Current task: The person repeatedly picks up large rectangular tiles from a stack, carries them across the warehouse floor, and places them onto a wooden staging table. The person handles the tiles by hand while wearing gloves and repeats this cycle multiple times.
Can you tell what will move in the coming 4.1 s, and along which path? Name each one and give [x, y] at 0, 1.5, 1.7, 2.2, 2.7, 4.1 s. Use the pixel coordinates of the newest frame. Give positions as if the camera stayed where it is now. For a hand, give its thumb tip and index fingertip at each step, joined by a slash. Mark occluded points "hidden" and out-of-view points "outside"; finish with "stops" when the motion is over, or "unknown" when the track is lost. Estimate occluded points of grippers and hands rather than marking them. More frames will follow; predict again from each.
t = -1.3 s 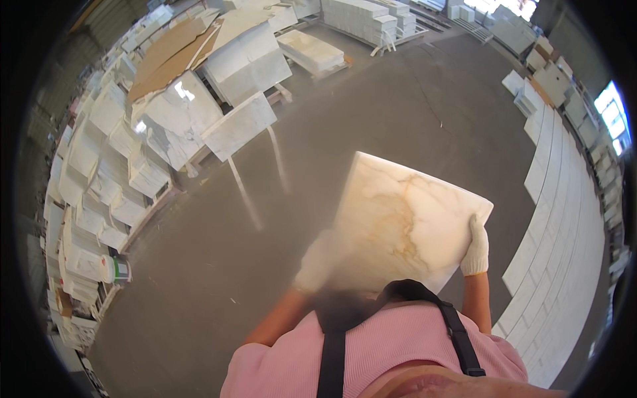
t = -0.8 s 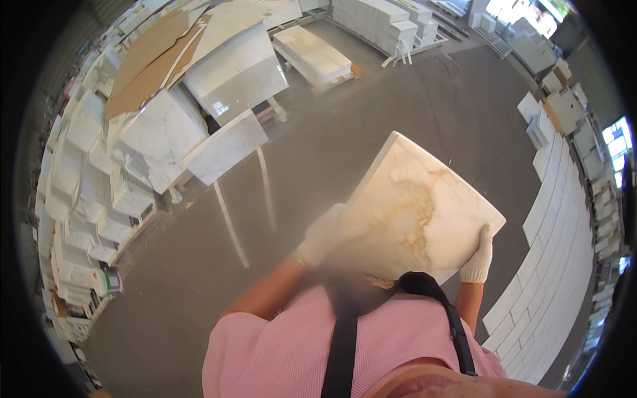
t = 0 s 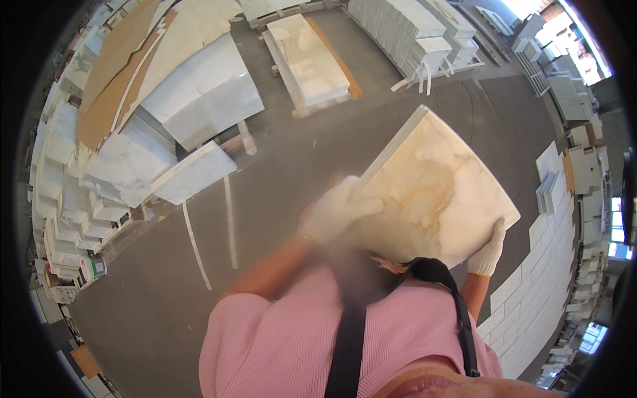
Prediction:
gold-veined white marble tiles: [430, 194] outside outside outside outside [310, 1]
left hand: [379, 206]/[367, 193] outside/[390, 3] outside outside outside [313, 2]/[320, 8]
right hand: [501, 221]/[489, 208] outside/[450, 3] outside outside outside outside

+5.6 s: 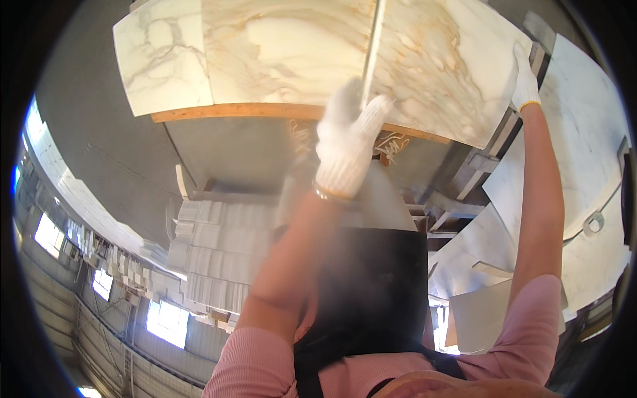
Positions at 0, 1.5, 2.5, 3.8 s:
gold-veined white marble tiles: [443, 62] [434, 57] [424, 58] [440, 70]
left hand: [379, 100]/[352, 93] [397, 116]/[400, 111] [390, 104]/[396, 103] [231, 270]/[228, 249]
right hand: [514, 43]/[503, 49] [523, 61]/[533, 72] outside [450, 252]/[451, 225]

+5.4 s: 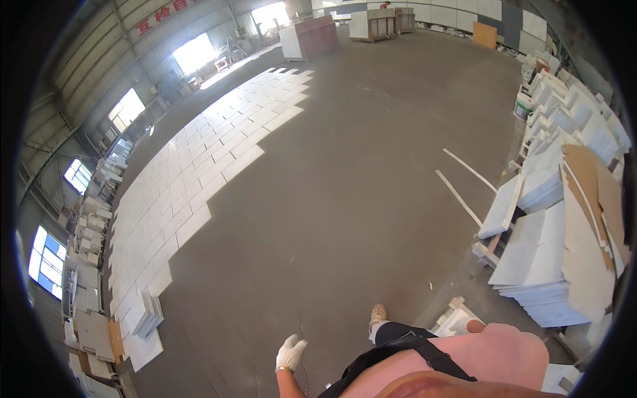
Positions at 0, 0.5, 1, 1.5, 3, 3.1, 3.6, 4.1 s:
left hand: [305, 344]/[294, 340] [277, 342]/[276, 346] [299, 151]/[294, 154] [306, 174]/[302, 178] [325, 76]/[325, 77] [334, 66]/[335, 66] [331, 72]/[331, 73] [330, 58]/[329, 59]
right hand: [447, 323]/[449, 323] [409, 221]/[409, 224] [423, 221]/[425, 225] [403, 115]/[404, 118] [382, 74]/[383, 75] [384, 75]/[386, 76] [375, 55]/[375, 56] [372, 57]/[374, 59]

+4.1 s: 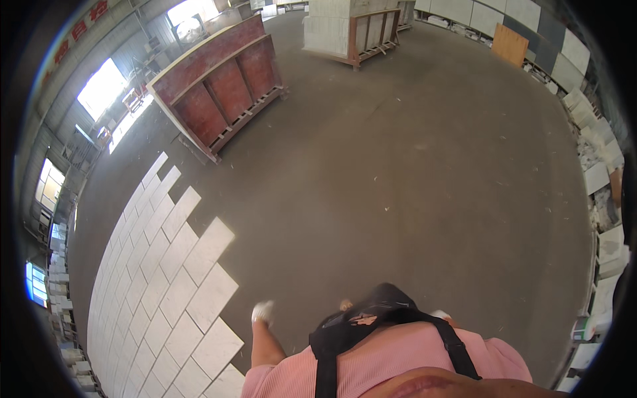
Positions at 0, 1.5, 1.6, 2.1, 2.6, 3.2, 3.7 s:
left hand: [272, 309]/[271, 309] [300, 104]/[301, 102] [300, 112]/[302, 111] [283, 107]/[281, 110] [296, 49]/[294, 52] [278, 47]/[275, 53] [269, 34]/[268, 38]
right hand: [422, 318]/[425, 317] [399, 134]/[401, 137] [391, 119]/[392, 121] [337, 60]/[337, 61] [359, 73]/[361, 76] [314, 12]/[316, 10] [326, 3]/[330, 1]

